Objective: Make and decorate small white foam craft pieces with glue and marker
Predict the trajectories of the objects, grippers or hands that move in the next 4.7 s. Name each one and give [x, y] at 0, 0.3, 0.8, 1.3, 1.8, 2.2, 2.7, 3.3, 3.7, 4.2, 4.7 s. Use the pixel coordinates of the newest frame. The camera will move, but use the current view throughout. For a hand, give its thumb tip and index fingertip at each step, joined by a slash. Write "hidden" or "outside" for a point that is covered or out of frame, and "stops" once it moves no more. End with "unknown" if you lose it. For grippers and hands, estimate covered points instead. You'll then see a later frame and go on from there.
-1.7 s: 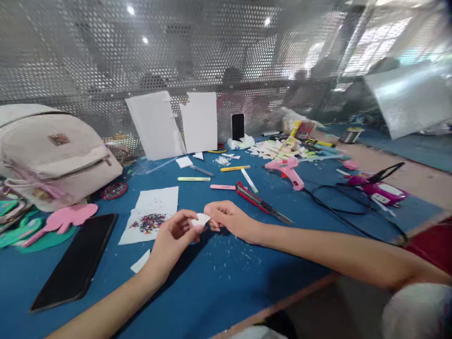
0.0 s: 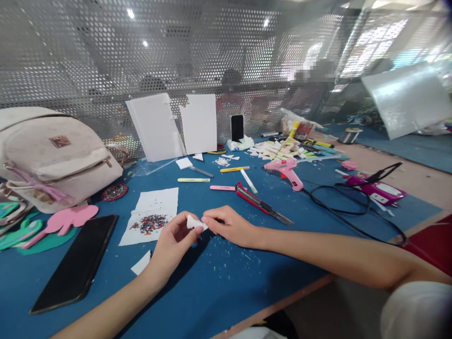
small white foam cutout: [196, 223] [196, 224] [196, 226] [197, 229] [198, 229] [198, 226] [196, 218] [196, 218] [206, 216] [204, 223] [202, 217]
left hand: [202, 224]/[203, 221] [202, 224]/[203, 222] [202, 224]/[203, 221] [204, 226]/[204, 223] [206, 226]/[203, 229] [204, 225]/[202, 224] [196, 219]/[198, 212] [199, 221]/[200, 210] [198, 221]/[198, 212] [204, 225]/[205, 225] [199, 220]/[199, 217]
right hand: [201, 219]/[216, 232] [202, 220]/[218, 229] [202, 211]/[218, 226] [211, 157]/[215, 160] unknown

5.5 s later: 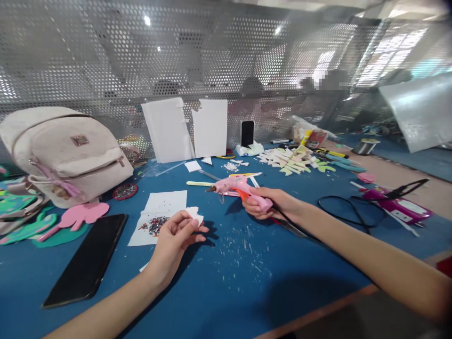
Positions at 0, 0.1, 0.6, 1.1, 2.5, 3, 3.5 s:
small white foam cutout: [195, 215] [197, 216] [201, 219] stops
pink hot glue gun: [238, 188] [236, 193] [234, 203] stops
left hand: [196, 217]/[199, 214] [197, 219]/[201, 216] [203, 223]/[207, 221] stops
right hand: [249, 189]/[258, 204] [246, 195]/[256, 210] [245, 205]/[258, 223] stops

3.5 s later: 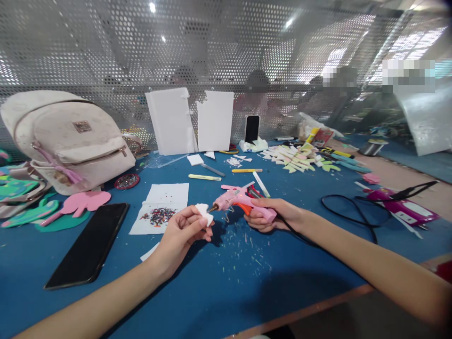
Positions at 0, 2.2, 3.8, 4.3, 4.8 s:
small white foam cutout: [205, 212] [208, 216] [211, 215] [213, 219] [216, 220]

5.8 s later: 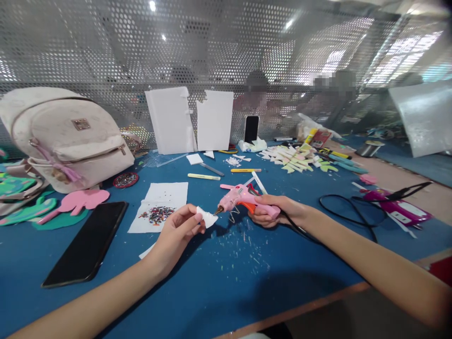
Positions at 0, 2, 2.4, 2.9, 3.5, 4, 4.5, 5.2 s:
small white foam cutout: [208, 218] hidden [211, 222] [213, 222] [214, 223] [216, 224] [217, 226] [219, 228]

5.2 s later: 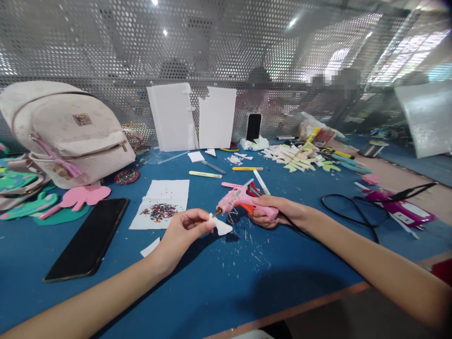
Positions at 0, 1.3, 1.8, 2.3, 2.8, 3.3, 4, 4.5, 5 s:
small white foam cutout: [221, 226] [216, 222] [213, 220] [210, 216] hidden hidden [209, 221] [211, 224] [212, 225]
left hand: [213, 220]/[215, 217] [209, 216]/[212, 213] [207, 214]/[211, 210] [204, 211]/[209, 207] unknown

